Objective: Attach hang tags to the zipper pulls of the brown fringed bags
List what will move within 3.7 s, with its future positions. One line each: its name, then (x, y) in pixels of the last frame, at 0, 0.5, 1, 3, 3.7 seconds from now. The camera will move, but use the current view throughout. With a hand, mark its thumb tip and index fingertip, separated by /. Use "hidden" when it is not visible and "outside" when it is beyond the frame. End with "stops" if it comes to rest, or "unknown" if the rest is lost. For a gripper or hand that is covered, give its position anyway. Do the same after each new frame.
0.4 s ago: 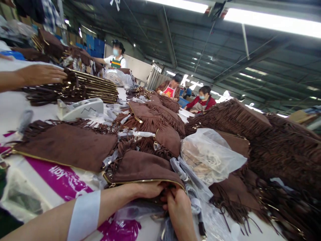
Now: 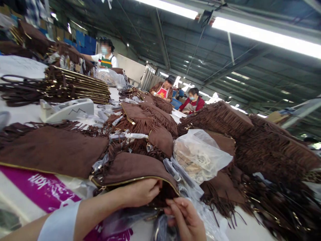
brown fringed zipper bag: (136, 171) (138, 171) (136, 171) (147, 178) (143, 185)
plastic-wrapped coiled strap: (163, 229) (163, 229) (163, 229) (148, 208) hidden
left hand: (160, 187)/(162, 191) (164, 195)/(163, 196) (165, 199)/(164, 196) (135, 183)/(134, 188) (84, 199)/(91, 202)
right hand: (174, 204)/(171, 201) (172, 196)/(164, 198) (168, 198)/(162, 210) (154, 219)/(150, 213) (139, 216)/(130, 209)

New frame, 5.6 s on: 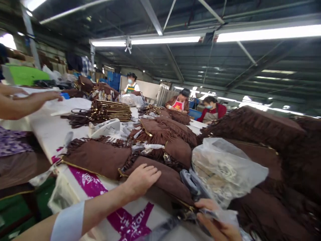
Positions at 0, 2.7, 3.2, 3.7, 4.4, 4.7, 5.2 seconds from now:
brown fringed zipper bag: (160, 179) (156, 159) stops
brown hang tag with white string: hidden (244, 140) (254, 130) (254, 127) (289, 131) (291, 137) outside

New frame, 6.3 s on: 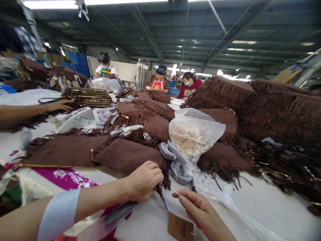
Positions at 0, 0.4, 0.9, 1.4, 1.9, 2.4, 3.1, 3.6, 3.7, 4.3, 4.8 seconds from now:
brown hang tag with white string: (180, 228) (188, 214) (182, 193) (178, 185) (176, 185) hidden hidden (177, 192) (176, 191) (178, 190) (175, 190)
left hand: (154, 188)/(159, 187) (153, 174)/(156, 172) (153, 175)/(157, 174) (152, 176)/(155, 174) (154, 174)/(156, 172) (153, 173)/(156, 171) (153, 172)/(157, 171) (150, 179)/(165, 179) (157, 177)/(164, 180) (161, 174)/(160, 179) (162, 175)/(160, 179)
right hand: (178, 194)/(172, 201) (172, 177)/(169, 186) (174, 172)/(170, 176) (167, 166)/(166, 171) (164, 167)/(163, 173) (163, 174)/(162, 176) (155, 175)/(154, 178) (166, 167)/(167, 175) (166, 167)/(167, 175) (168, 163)/(168, 172) (164, 174)/(164, 168)

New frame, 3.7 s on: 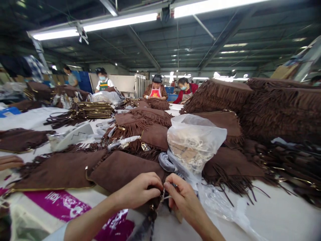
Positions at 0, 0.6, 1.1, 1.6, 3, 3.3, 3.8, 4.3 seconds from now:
brown hang tag with white string: (178, 214) (180, 212) (177, 211) hidden (173, 200) (168, 189) (168, 188) (162, 194)
left hand: (156, 196)/(163, 199) (160, 192)/(159, 198) (161, 192)/(159, 197) (158, 196)/(160, 200) (164, 181)/(159, 186) (162, 192)/(158, 187) (163, 187)/(165, 195) (162, 185)/(158, 185)
right hand: (165, 183)/(167, 192) (166, 179)/(168, 189) (164, 191)/(163, 184) (172, 199)/(165, 192) (178, 206)/(172, 202) (173, 188)/(173, 196) (169, 184)/(166, 184) (164, 186)/(165, 188)

